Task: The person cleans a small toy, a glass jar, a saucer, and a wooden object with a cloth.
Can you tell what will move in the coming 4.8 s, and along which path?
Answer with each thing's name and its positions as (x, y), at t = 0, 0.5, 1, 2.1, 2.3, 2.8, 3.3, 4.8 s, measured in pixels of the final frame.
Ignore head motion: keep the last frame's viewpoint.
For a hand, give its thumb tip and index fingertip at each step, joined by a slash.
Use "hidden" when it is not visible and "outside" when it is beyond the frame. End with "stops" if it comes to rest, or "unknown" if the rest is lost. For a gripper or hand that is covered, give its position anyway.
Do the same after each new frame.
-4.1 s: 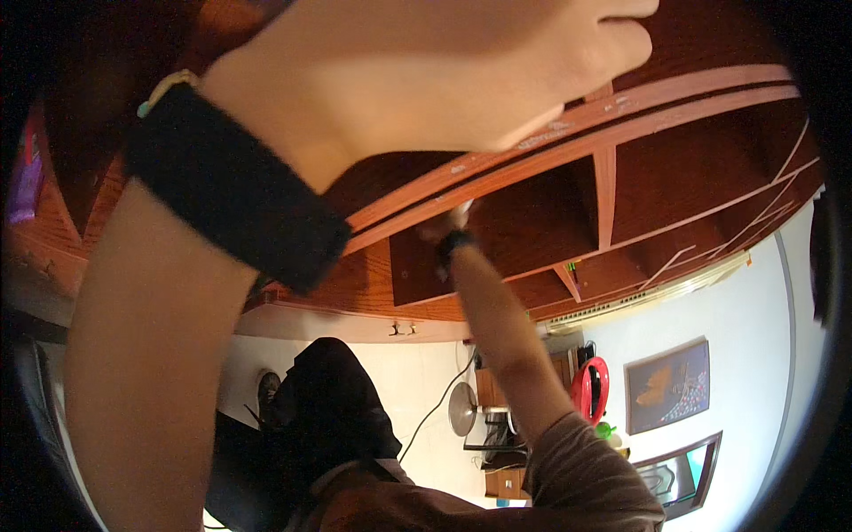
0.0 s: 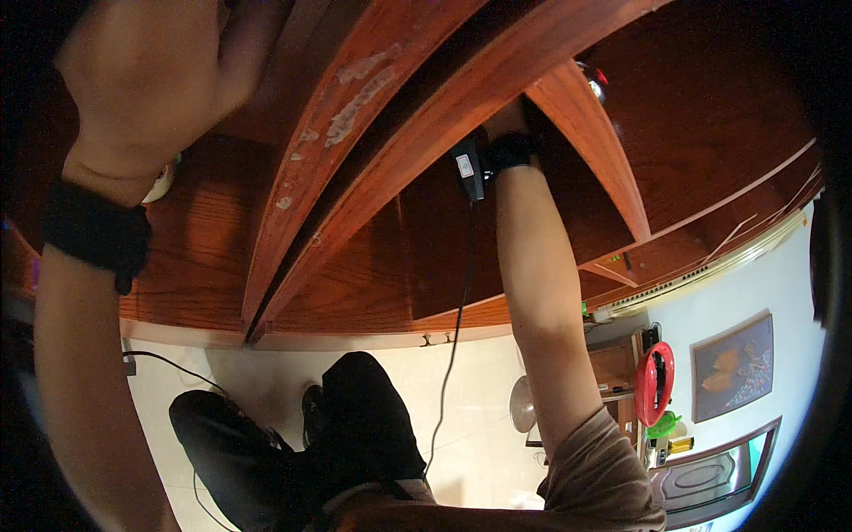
gray cloth with pink trim: hidden hidden hidden (336, 261) (370, 283) (357, 301) (357, 302) (462, 393)
right hand: (470, 71)/(484, 62) (479, 100)/(493, 89) (429, 140)/(442, 125) (376, 276)/(378, 275) (391, 303)/(387, 292) (372, 317)/(357, 287) (366, 321)/(358, 293) (479, 399)/(478, 376)

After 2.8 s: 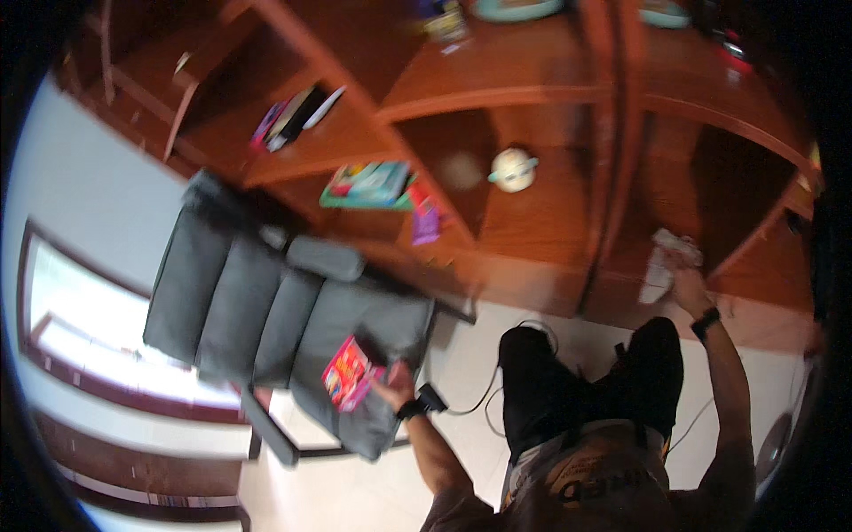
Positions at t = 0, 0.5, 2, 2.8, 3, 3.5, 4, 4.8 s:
gray cloth with pink trim: (664, 263) (664, 265) (723, 358) (696, 372) (699, 373) (796, 319) (743, 132) (739, 134)
pink box with red card packs: (351, 374) (359, 360) (662, 279) (664, 201) (674, 198) (701, 197) stops
left hand: (366, 377)/(391, 370) (369, 367)/(381, 360) (624, 294)/(626, 314) (644, 214)/(641, 224) (649, 214)/(646, 218) (759, 181)/(753, 163) unknown
right hand: (674, 278)/(664, 252) (669, 281)/(665, 258) (734, 371)/(738, 344) (705, 383)/(707, 363) (712, 378)/(712, 364) (797, 321)/(806, 293) (748, 169)/(753, 134) (743, 166)/(746, 130)

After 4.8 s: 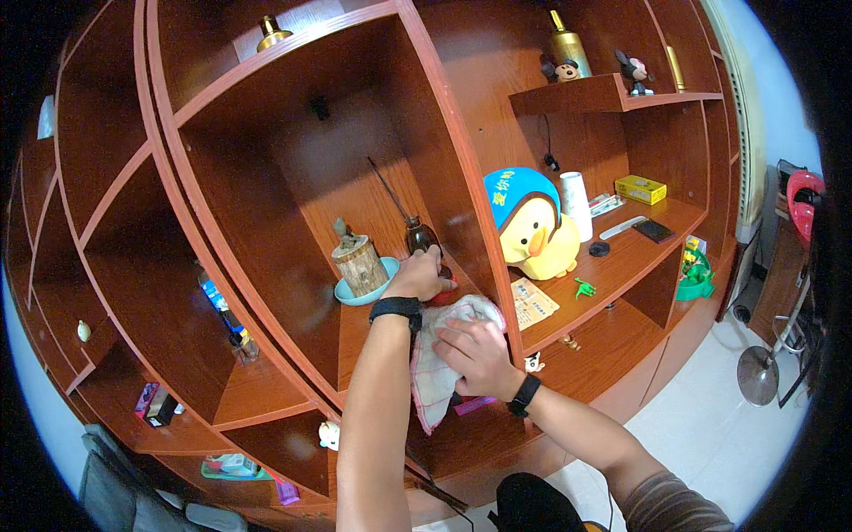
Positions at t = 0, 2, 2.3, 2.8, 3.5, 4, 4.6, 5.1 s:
gray cloth with pink trim: (438, 352) (467, 323) (433, 514) (454, 493) (460, 479) (453, 493) (456, 492) (472, 488)
red and chrome toy desk bell: (443, 283) (381, 423) (402, 504) (407, 521) (430, 512) (405, 521) (421, 505) (440, 502)
left hand: (451, 284)/(435, 265) (425, 435)/(368, 401) (430, 492)/(387, 482) (444, 515)/(387, 499) (464, 516)/(406, 503) (440, 520)/(377, 510) (447, 522)/(394, 501) (451, 520)/(423, 494)
right hand: (456, 368)/(440, 347) (472, 348)/(454, 330) (439, 528)/(412, 502) (454, 505)/(431, 476) (468, 485)/(458, 470) (497, 489)/(469, 464) (450, 493)/(434, 474) (444, 513)/(441, 479)

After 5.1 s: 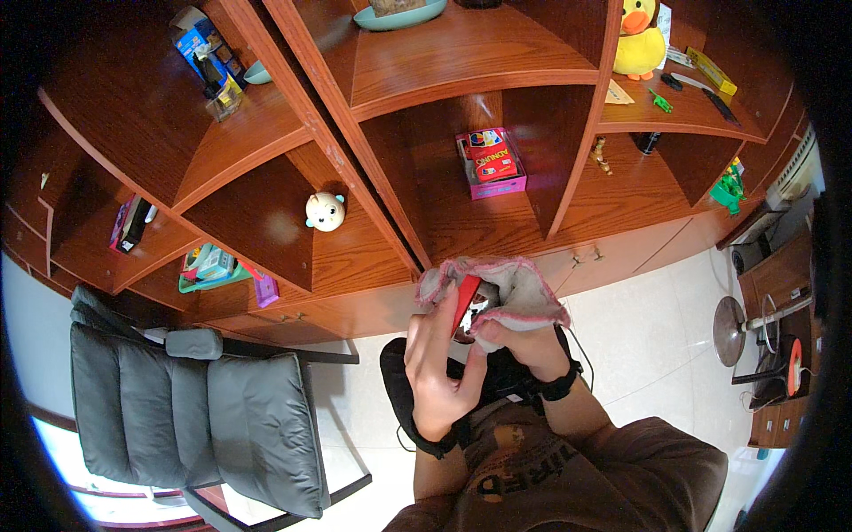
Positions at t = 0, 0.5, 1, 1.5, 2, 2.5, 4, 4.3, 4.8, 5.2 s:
gray cloth with pink trim: (514, 290) (487, 295) (484, 283) (476, 296) (438, 299) (446, 294) (435, 263) (453, 250) (437, 236) (476, 246)
red and chrome toy desk bell: (473, 305) (437, 323) (439, 323) (431, 325) (402, 318) (429, 305) (410, 278) (420, 275) (418, 256) (443, 252)
left hand: (473, 335)/(446, 289) (417, 318)/(417, 294) (434, 299)/(427, 291) (421, 300)/(422, 295) (401, 299)/(406, 292) (411, 300)/(410, 277) (438, 299)/(411, 260) (439, 298)/(420, 258) (447, 281)/(419, 242) (467, 283)/(466, 243)
right hand: (471, 324)/(473, 268) (457, 323)/(456, 283) (453, 309)/(454, 276) (448, 310)/(447, 282) (439, 347)/(424, 301) (439, 310)/(433, 281) (444, 266)/(412, 229) (446, 245)/(412, 227) (457, 253)/(426, 220) (491, 204)/(442, 205)

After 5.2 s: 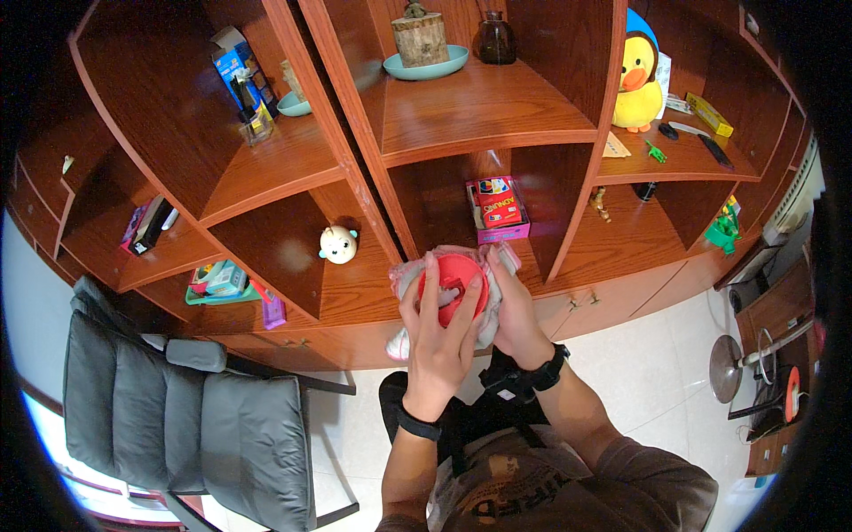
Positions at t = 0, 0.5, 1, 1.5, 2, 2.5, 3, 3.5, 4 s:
gray cloth with pink trim: (482, 285) (479, 254) (502, 256) (473, 263) (499, 267) (468, 293) (479, 274) (493, 271) (457, 287)
red and chrome toy desk bell: (453, 289) (477, 296) (478, 302) (480, 308) (482, 316) (449, 321) (460, 315) (437, 303) (426, 309)
left hand: (472, 317)/(474, 281) (487, 321)/(436, 274) (497, 332)/(439, 280) (501, 338)/(439, 289) (507, 349)/(442, 286) (473, 336)/(412, 297) (479, 336)/(421, 299) (471, 324)/(401, 290) (455, 326)/(400, 294)
right hand: (497, 248)/(454, 247) (511, 246)/(491, 250) (501, 249)/(484, 256) (517, 250)/(496, 251) (511, 254)/(496, 264) (524, 303)/(451, 295) (501, 265)/(481, 265) (512, 285)/(486, 273) (460, 320)/(449, 288)

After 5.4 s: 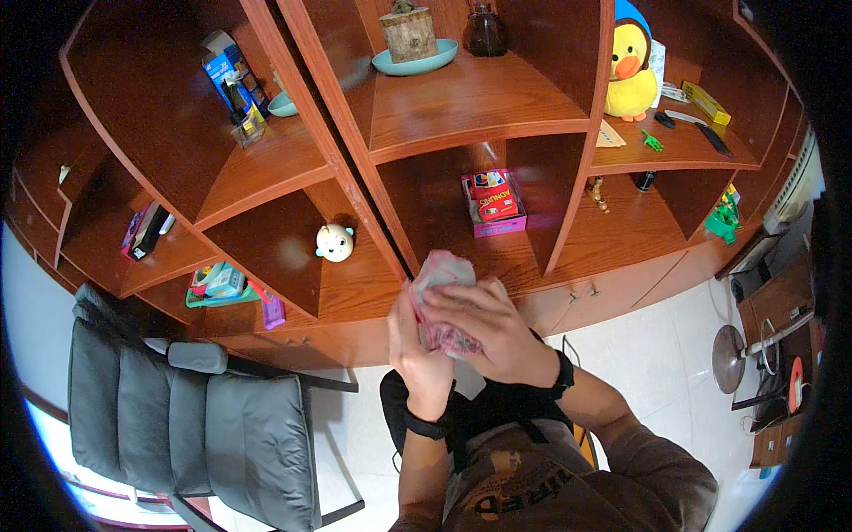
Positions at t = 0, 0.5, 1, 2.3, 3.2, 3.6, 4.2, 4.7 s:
gray cloth with pink trim: (443, 299) (458, 290) (479, 297) (454, 342) (452, 327) (460, 350) (461, 354) (435, 353)
red and chrome toy desk bell: hidden (439, 312) (455, 308) (435, 352) (441, 349) (438, 362) (431, 360) hidden
left hand: (457, 319)/(412, 287) (466, 334)/(418, 289) (462, 328)/(446, 294) (415, 344)/(421, 323) (413, 350)/(417, 320) (433, 375)/(414, 319) (406, 367)/(420, 333) (405, 346)/(416, 329)
right hand: (450, 340)/(435, 307) (470, 300)/(446, 264) (496, 260)/(460, 263) (439, 317)/(419, 319) (460, 333)/(434, 327) (446, 342)/(420, 327) (448, 340)/(454, 335) (450, 372)/(421, 348)

